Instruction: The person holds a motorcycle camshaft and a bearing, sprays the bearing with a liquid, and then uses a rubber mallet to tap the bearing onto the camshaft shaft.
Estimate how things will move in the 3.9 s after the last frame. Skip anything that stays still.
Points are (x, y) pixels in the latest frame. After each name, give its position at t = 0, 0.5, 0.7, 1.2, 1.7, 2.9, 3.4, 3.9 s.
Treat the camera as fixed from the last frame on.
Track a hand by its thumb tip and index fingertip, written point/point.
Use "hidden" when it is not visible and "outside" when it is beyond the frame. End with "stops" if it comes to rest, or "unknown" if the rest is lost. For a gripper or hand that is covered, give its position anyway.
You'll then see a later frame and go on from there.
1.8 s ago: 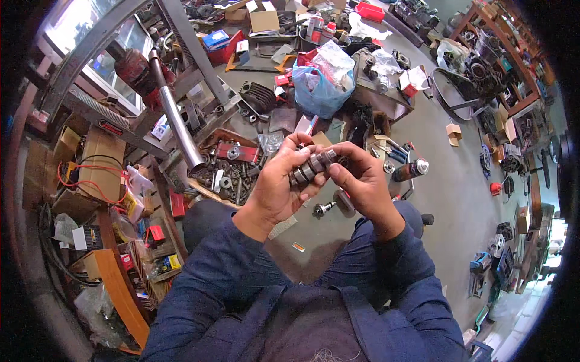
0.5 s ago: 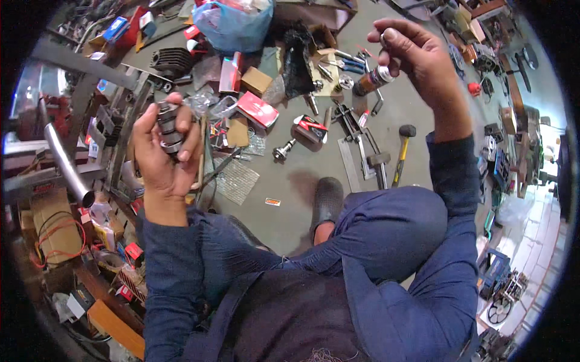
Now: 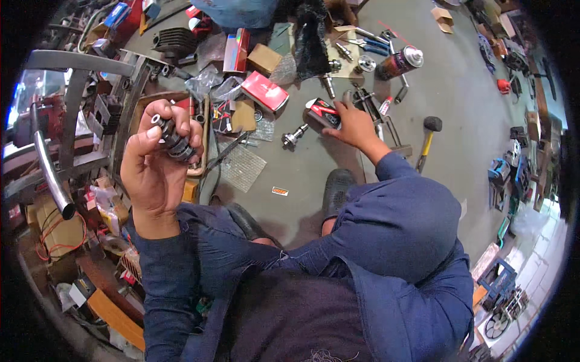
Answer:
steel motorcycle camshaft: (175, 140) (177, 131) (168, 135) (172, 144) (175, 146) (158, 145) (154, 152) (152, 152)
black and red parts box: (324, 114) (332, 99) (326, 99) (326, 105) stops
red cardboard parts box: (265, 91) (265, 91) (265, 91) (265, 91) (280, 87) stops
small piece of bubble wrap: (285, 70) (285, 70) (285, 70) (291, 53) (276, 39) stops
left hand: (151, 129)/(170, 109) (160, 123)/(173, 107) (153, 127)/(164, 111) (164, 132)/(169, 121) (169, 132)/(176, 126) (140, 133)/(145, 128) (136, 140)/(141, 136) (139, 137)/(144, 132)
right hand: (330, 130)/(340, 105) (337, 112)/(346, 91) (326, 108)/(332, 85) (295, 66)/(305, 52) (304, 86)/(306, 82) (264, 127)/(256, 112) (254, 143)/(235, 126) (270, 140)/(272, 136)

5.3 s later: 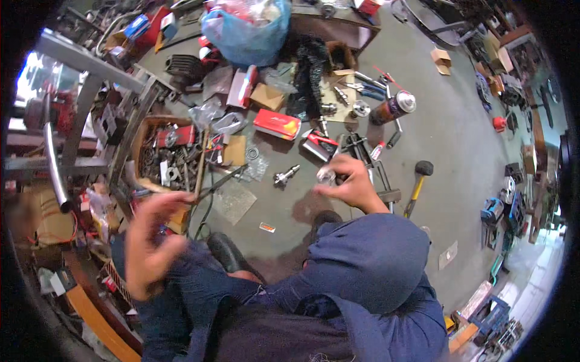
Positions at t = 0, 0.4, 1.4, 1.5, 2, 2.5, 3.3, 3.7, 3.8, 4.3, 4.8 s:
steel motorcycle camshaft: (328, 176) (371, 147) (393, 231) (395, 233) (410, 236) (297, 132) (311, 137) (338, 150) (344, 153) (348, 165) (342, 163)
small steel bearing: hidden hidden hidden hidden hidden (297, 109) (323, 120) (352, 131) (354, 136) (360, 151) (353, 149)
clear plastic bag: (206, 112) (206, 112) (206, 112) (206, 112) (207, 114) (185, 104) (282, 108) (328, 127) (329, 125) (321, 124) (239, 91)
left hand: (176, 225)/(173, 196) (122, 268)/(116, 256) (166, 190)/(162, 180) (188, 162)/(182, 148) (203, 128)/(202, 123) (163, 123)/(163, 116) (261, 85)/(267, 85) (336, 129)/(330, 126) (339, 126)/(330, 125) (338, 118)/(330, 129) (251, 78)/(250, 85)
right hand: (318, 183)/(322, 167) (361, 146)/(364, 140) (388, 260)/(402, 205) (376, 264)/(397, 211) (393, 250)/(412, 214) (279, 122)/(270, 116) (303, 123)/(301, 114) (334, 134)/(335, 126) (337, 138)/(337, 130) (340, 149)/(341, 140) (332, 144)/(334, 142)

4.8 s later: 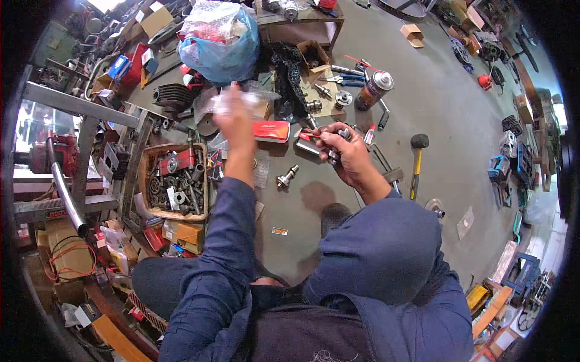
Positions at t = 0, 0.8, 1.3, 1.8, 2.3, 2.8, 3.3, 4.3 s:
steel motorcycle camshaft: (336, 150) (325, 129) (326, 130) (330, 137) (327, 136) (325, 136) (339, 143) (336, 163)
small steel bearing: (344, 135) (358, 102) (330, 117) (330, 115) (329, 114) (338, 108) (370, 135) (339, 159)
clear plastic bag: (228, 104) (207, 108) stops
left hand: (236, 90)/(237, 98) (341, 138)/(334, 131) (345, 144)/(338, 125) (321, 124)/(342, 112) (315, 116)/(342, 118) (313, 139)/(343, 113) (342, 157)/(350, 139) (334, 166)/(341, 154)
right hand: (323, 134)/(324, 132) (355, 108)/(357, 101) (342, 123)/(336, 106) (343, 124)/(331, 107) (338, 128)/(328, 110) (351, 122)/(345, 91) (367, 142)/(371, 127) (338, 166)/(346, 154)

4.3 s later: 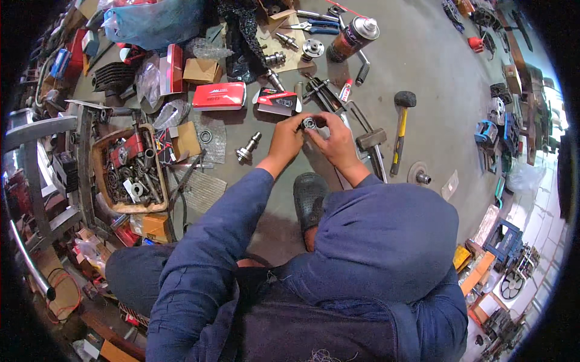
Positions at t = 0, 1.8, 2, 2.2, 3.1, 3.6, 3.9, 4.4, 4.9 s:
steel motorcycle camshaft: (305, 125) (308, 122) (308, 121) (309, 123) hidden hidden (312, 122) (315, 120) (352, 128)
small steel bearing: (309, 122) (311, 120) (312, 121) (313, 122) hidden hidden (315, 120) (317, 119) (349, 117)
rubber mallet with yellow handle: (402, 122) (385, 124) (337, 129) (345, 118) (329, 130) (335, 140) (493, 164) (420, 107) (415, 144)
left hand: (304, 129)/(312, 115) (308, 130)/(312, 117) (308, 126)/(312, 115) (309, 126)/(313, 114) (310, 127)/(313, 113) (313, 126)/(315, 114) (309, 128)/(312, 114) (316, 129)/(315, 113) (347, 125)/(343, 119)
right hand: (309, 131)/(318, 115) (365, 150)/(367, 126) (350, 152)/(347, 130) (358, 145)/(357, 121) (351, 151)/(347, 125) (352, 154)/(355, 148) (428, 132)/(422, 117) (410, 121)/(417, 115) (349, 140)/(349, 125)

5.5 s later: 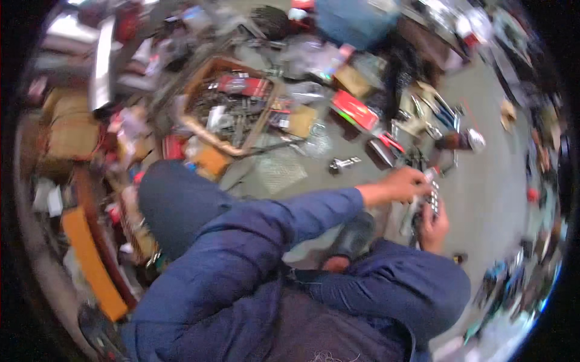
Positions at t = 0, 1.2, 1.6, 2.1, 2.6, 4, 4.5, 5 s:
steel motorcycle camshaft: (433, 199) (496, 272) (484, 284) (483, 199) (402, 170) (385, 107) (375, 117) (343, 128)
small steel bearing: (433, 186) (504, 261) (491, 272) hidden hidden hidden hidden hidden
clear zip bag: hidden hidden (114, 162) (165, 135) (309, 39) (332, 65) (330, 101) (320, 121)
left hand: (432, 190)/(423, 190) (129, 152)/(129, 155) (127, 163)/(125, 165) (140, 130)/(147, 126) (252, 42)/(274, 32) (321, 89)/(312, 77) (300, 90)/(306, 79) (319, 106)/(316, 96)
right hand: (430, 206)/(434, 196) (512, 253)/(507, 240) (504, 258)/(495, 241) (489, 161)/(474, 145) (373, 92)/(355, 68) (360, 93)/(372, 95) (356, 103)/(360, 94) (337, 145)/(344, 105)

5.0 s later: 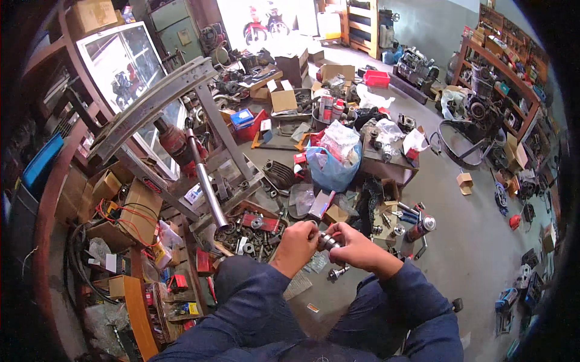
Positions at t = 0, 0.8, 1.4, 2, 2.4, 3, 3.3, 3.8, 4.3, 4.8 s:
steel motorcycle camshaft: (330, 243) (328, 236) (326, 233) (323, 230) (293, 216) (289, 220) (282, 216) stops
clear zip bag: (318, 243) (317, 257) (322, 243) (315, 236) (296, 222) (290, 221) (284, 218) stops
aerosol spray can with red straw: (420, 229) (420, 229) (420, 229) (420, 229) (418, 228) (454, 199) (351, 255) (312, 261) (313, 256) (315, 255)
left hand: (317, 235)/(315, 230) (319, 233)/(321, 234) (316, 226)/(316, 225) (308, 220)/(330, 226) (281, 206)/(305, 205) (277, 203)/(292, 204) (272, 203)/(283, 202) (269, 203)/(281, 203) (269, 202)/(282, 201) (270, 200)/(287, 199)
right hand: (328, 251)/(329, 232) (323, 242)/(336, 229) (332, 247)/(332, 242) (324, 258)/(320, 250) (422, 219)/(446, 200) (473, 189)/(504, 172) (336, 271)/(353, 226) (306, 276)/(293, 244) (305, 272)/(296, 236) (307, 271)/(299, 237)

